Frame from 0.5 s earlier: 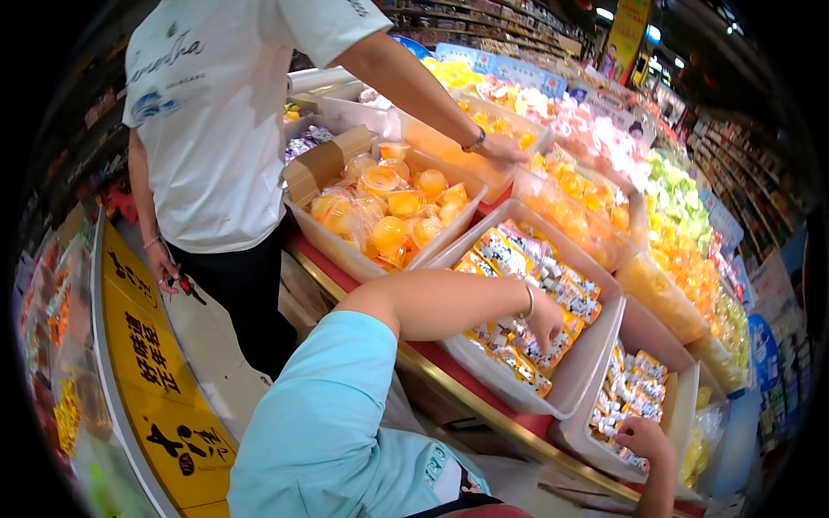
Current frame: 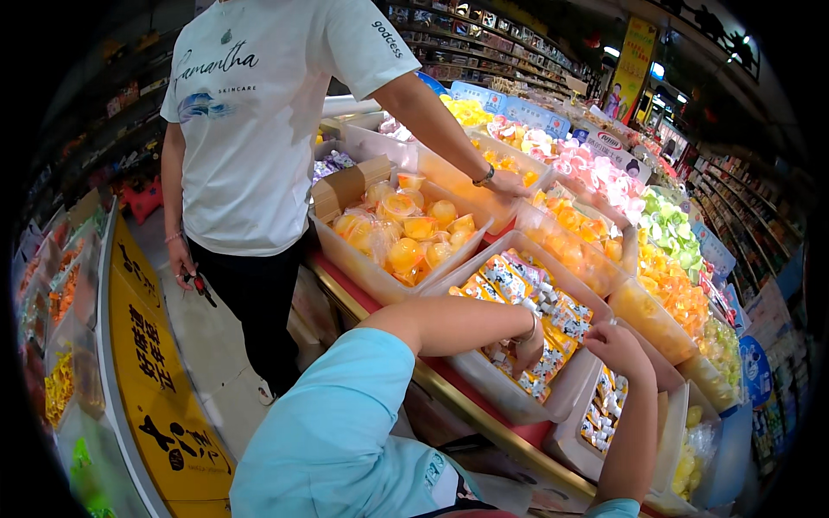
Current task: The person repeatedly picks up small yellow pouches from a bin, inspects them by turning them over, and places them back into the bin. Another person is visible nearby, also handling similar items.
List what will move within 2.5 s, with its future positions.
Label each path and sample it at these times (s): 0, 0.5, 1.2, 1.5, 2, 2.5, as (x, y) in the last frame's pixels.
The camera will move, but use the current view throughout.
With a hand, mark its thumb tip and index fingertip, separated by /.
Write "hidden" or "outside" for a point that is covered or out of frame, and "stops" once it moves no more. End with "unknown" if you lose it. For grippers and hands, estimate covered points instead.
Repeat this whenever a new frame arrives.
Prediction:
yellow spouted drink pouch with white cap: hidden (572, 309) (578, 286) (579, 297) (574, 295) (566, 295)
left hand: (516, 378)/(516, 370) (573, 295)/(564, 300) (581, 234)/(591, 226) (591, 244)/(604, 243) (595, 244)/(597, 259) (591, 244)/(592, 262)
right hand: (592, 345)/(594, 343) (589, 305)/(589, 300) (617, 297)/(570, 294) (581, 307)/(569, 301) (564, 314)/(562, 297) (558, 316)/(552, 305)

